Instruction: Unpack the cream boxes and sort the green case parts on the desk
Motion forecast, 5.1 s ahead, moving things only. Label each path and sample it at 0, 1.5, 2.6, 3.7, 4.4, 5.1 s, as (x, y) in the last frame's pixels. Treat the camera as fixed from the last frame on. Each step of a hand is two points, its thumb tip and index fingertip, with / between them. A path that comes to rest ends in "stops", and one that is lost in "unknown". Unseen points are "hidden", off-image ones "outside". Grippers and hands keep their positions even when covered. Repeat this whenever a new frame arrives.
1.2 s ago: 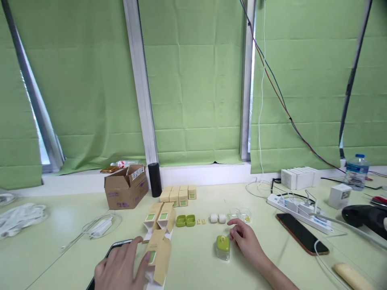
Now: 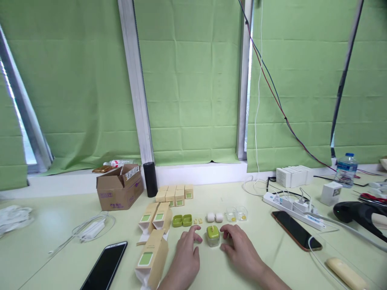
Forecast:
green case lid: (213, 233) (203, 232) (186, 223) stops
clear plastic case base: (213, 242) (205, 242) (207, 234) (239, 205) (246, 221) (241, 215)
small yellow ring handle: (213, 229) (200, 224) hidden hidden hidden hidden
clear plastic case base: (241, 213) (241, 213) (241, 213) (241, 213) (241, 213) (237, 207)
left hand: (194, 252)/(200, 230) (199, 228)/(200, 225) (184, 218)/(183, 225) (188, 225)/(187, 223) stops
right hand: (226, 246)/(221, 235) (202, 240)/(201, 228) (210, 244)/(209, 225) (240, 208)/(244, 213) (257, 226)/(247, 216) (249, 220)/(240, 202)

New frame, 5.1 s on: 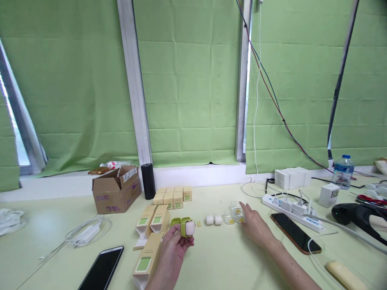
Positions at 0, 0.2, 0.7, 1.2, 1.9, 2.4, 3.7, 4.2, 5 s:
green case lid: (184, 228) (184, 226) (184, 227) (185, 227) (197, 231) (210, 232) (206, 232) stops
pale pink case insert: (190, 229) (190, 228) (190, 228) (191, 228) (202, 227) (204, 232) (201, 238) (203, 238) (198, 234)
clear plastic case base: (229, 217) (228, 214) (226, 210) stops
left hand: (187, 227)/(184, 225) (187, 226)/(184, 225) (187, 227)/(184, 225) (189, 227)/(186, 225) (198, 231)/(200, 232) (195, 238)/(196, 221) (198, 243)/(206, 231) (200, 244)/(207, 232) (196, 240)/(200, 227)
right hand: (248, 222)/(239, 203) (240, 230)/(233, 229) (237, 235)/(225, 221) (221, 233)/(212, 223) (200, 238)/(203, 223) (206, 241)/(210, 224) (205, 238)/(198, 226) (205, 235)/(197, 226) (204, 241)/(199, 225)

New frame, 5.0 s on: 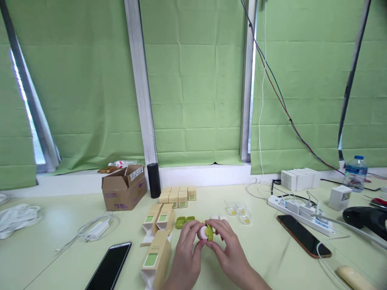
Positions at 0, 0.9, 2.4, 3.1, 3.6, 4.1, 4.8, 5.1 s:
green case lid: (210, 233) (207, 239) (207, 254) (213, 235) (204, 230) (204, 233) (210, 237) (211, 239)
pale pink case insert: (203, 233) (191, 210) hidden (222, 211) stops
small yellow ring handle: hidden hidden hidden (213, 235) (204, 231) (206, 237) stops
left hand: (201, 238)/(205, 226) (189, 210)/(191, 204) (224, 208)/(221, 202) (201, 230)/(203, 215) (201, 241)/(201, 226) (200, 230)/(201, 238) (204, 240)/(201, 228) (205, 241)/(207, 233)
right hand: (210, 240)/(204, 224) (207, 245)/(207, 235) (207, 265)/(206, 247) (214, 246)/(213, 226) (208, 240)/(205, 221) (208, 248)/(207, 222) (206, 248)/(207, 226) (208, 248)/(208, 228)

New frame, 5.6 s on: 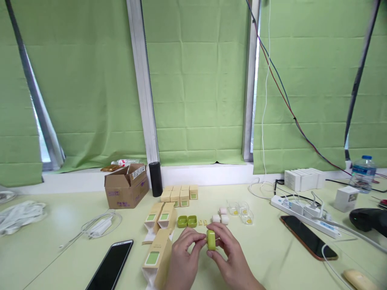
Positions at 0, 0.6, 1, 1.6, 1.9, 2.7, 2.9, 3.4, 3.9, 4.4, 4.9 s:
green case lid: (211, 239) (212, 237) (212, 237) (210, 242) (211, 243) (211, 241) (211, 241) (205, 234) (195, 227) (193, 235) (193, 233)
small yellow ring handle: (205, 238) (205, 238) (210, 237) hidden hidden (211, 242) (211, 242) (213, 236) hidden hidden hidden
left hand: (204, 238)/(207, 241) (207, 240)/(208, 236) (207, 243)/(205, 224) (210, 250)/(210, 234) (207, 250)/(212, 235) (209, 248)/(210, 233) (209, 250)/(210, 232) (203, 242)/(202, 226) (194, 237)/(192, 221) (185, 241)/(191, 230) (186, 241)/(190, 232)
right hand: (211, 251)/(206, 228) (210, 247)/(208, 222) (213, 247)/(214, 220) (218, 244)/(206, 235) (219, 244)/(206, 242) (221, 242)/(213, 246) (221, 243)/(214, 248) (223, 243)/(215, 246) (220, 218)/(216, 221) (205, 214)/(205, 212) (202, 215)/(203, 207)

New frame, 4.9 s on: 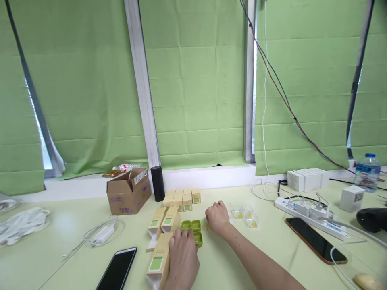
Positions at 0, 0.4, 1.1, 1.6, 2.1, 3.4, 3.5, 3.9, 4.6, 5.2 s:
left hand: (191, 247)/(194, 238) (189, 249)/(194, 236) (187, 249)/(191, 235) (200, 250)/(200, 226) (198, 243)/(198, 223) unknown
right hand: (206, 219)/(207, 211) (219, 221)/(215, 224) (221, 273)/(214, 271) (220, 276)/(213, 271) (222, 277)/(213, 271) (221, 278)/(213, 272) (221, 278)/(213, 272) (220, 277)/(212, 272) (219, 277)/(211, 268) (220, 273)/(212, 266)

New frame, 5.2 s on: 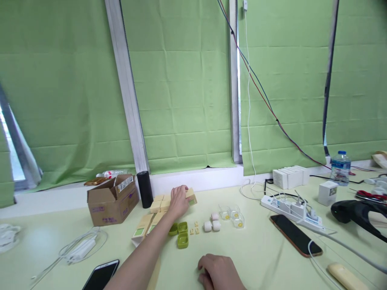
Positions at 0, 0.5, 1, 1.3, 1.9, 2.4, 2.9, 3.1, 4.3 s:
cream box with green label: (190, 197) (201, 251) (203, 258) (203, 258) (200, 250) (200, 249) (199, 253) (202, 248) (198, 252)
left hand: (191, 197)/(189, 190) (196, 254)/(196, 240) (196, 272)/(195, 240) (196, 275)/(195, 240) (195, 255)/(196, 235) (195, 253)/(197, 239) (196, 254)/(193, 249) (197, 255)/(192, 247) (194, 267)/(198, 259)
right hand: (207, 280)/(199, 272) (225, 264)/(214, 246) (221, 277)/(208, 241) (214, 275)/(206, 243) (205, 263)/(206, 240) (204, 261)/(205, 243) (204, 266)/(203, 240) (209, 257)/(208, 236) (213, 259)/(208, 240)

